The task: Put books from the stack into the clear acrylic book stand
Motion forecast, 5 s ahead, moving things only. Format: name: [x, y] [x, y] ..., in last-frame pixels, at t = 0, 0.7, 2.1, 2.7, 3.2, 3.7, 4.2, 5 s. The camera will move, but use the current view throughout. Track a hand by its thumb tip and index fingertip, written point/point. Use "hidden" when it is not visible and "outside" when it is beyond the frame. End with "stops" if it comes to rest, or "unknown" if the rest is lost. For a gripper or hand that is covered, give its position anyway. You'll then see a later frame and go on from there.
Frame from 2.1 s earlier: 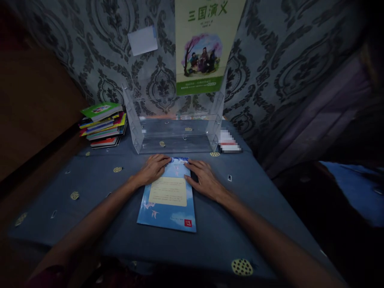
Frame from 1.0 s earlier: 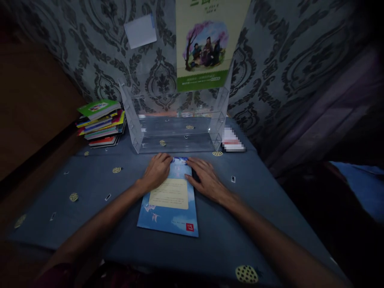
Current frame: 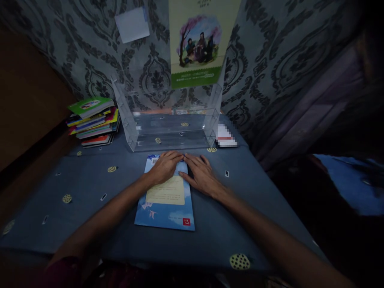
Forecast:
blue fairy tale book: [166, 190] [166, 190] [166, 190] [166, 190] [164, 191] [165, 187] [166, 180] [164, 181]
left hand: [175, 164]/[185, 159] [174, 165]/[186, 158] [177, 171]/[191, 170] [178, 182]/[193, 181] [179, 190]/[192, 187] [180, 182]/[192, 179] [179, 174]/[191, 172] [179, 193]/[192, 191]
right hand: [180, 172]/[179, 158] [182, 174]/[181, 161] [186, 195]/[181, 179] [188, 208]/[183, 190] [184, 234]/[182, 196] [186, 223]/[182, 193] [188, 211]/[182, 186] [188, 212]/[184, 209]

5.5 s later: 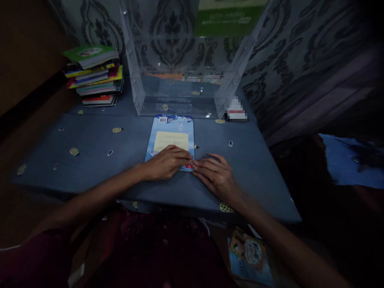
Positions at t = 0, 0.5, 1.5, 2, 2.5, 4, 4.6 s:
left hand: [181, 165]/[195, 165] [177, 173]/[192, 171] [138, 177]/[154, 168] [140, 177]/[154, 168] [141, 179]/[152, 171] [158, 125]/[161, 120] [185, 125]/[194, 122]
right hand: [194, 171]/[189, 169] [195, 171]/[187, 170] [194, 173]/[185, 170] [190, 176]/[182, 173] [155, 180]/[141, 164] [188, 128]/[186, 121] [191, 136]/[187, 128]

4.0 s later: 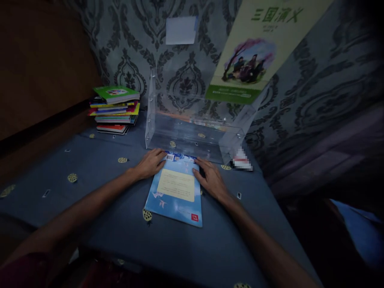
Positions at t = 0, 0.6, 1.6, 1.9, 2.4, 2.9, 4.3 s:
left hand: [164, 161]/[167, 156] [191, 166]/[200, 163] [198, 172]/[202, 167] [194, 187]/[202, 185] [186, 223]/[198, 214] [188, 225]/[199, 221] [180, 225]/[188, 227]
right hand: [194, 169]/[192, 160] [196, 179]/[192, 169] [191, 229]/[195, 180] [192, 227]/[200, 177] [193, 228]/[194, 182] [194, 228]/[193, 183] [197, 227]/[194, 186]

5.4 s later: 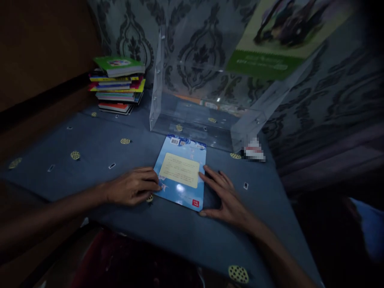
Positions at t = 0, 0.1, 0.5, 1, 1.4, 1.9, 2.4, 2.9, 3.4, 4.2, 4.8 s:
blue fairy tale book: [180, 170] [180, 170] [180, 170] [180, 170] [180, 171] [181, 183] [182, 186] stops
left hand: [153, 190]/[163, 191] [157, 183]/[166, 182] [164, 161]/[169, 153] [170, 151]/[171, 139] [170, 150]/[171, 137] [167, 158]/[171, 146] [172, 155]/[175, 149] [199, 162]/[205, 159] [201, 161]/[208, 159] [203, 168]/[210, 169] [199, 187]/[209, 190]
right hand: [199, 211]/[200, 172] [199, 212]/[201, 172] [199, 213]/[199, 172] [197, 165]/[197, 149] [196, 158]/[198, 145] [196, 170]/[198, 152] [197, 173]/[199, 157] [208, 168]/[210, 149] [213, 167]/[211, 149] [211, 168]/[207, 154] [207, 170]/[206, 155]

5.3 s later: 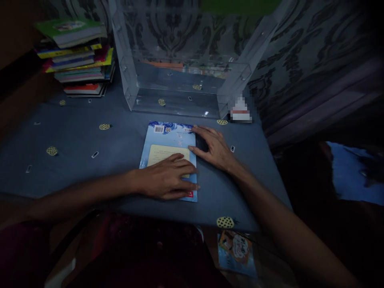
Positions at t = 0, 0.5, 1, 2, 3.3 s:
blue fairy tale book: [169, 160] [169, 160] [169, 160] [188, 119] [184, 110]
left hand: [188, 193]/[198, 189] [174, 206]/[190, 196] [139, 220]/[156, 171] [145, 129]/[153, 117] [161, 134]/[168, 115]
right hand: [188, 147]/[188, 129] [189, 152]/[185, 138] [188, 192]/[185, 165] unknown

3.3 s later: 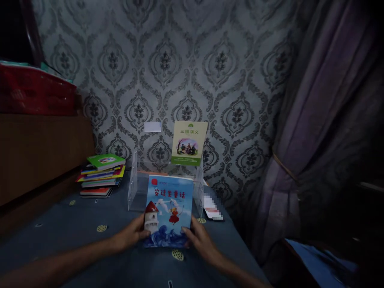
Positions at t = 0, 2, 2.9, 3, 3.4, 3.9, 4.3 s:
blue fairy tale book: [169, 211] [188, 133] [188, 142] stops
left hand: [152, 234]/[157, 215] [177, 141]/[176, 136] [175, 143]/[175, 144] stops

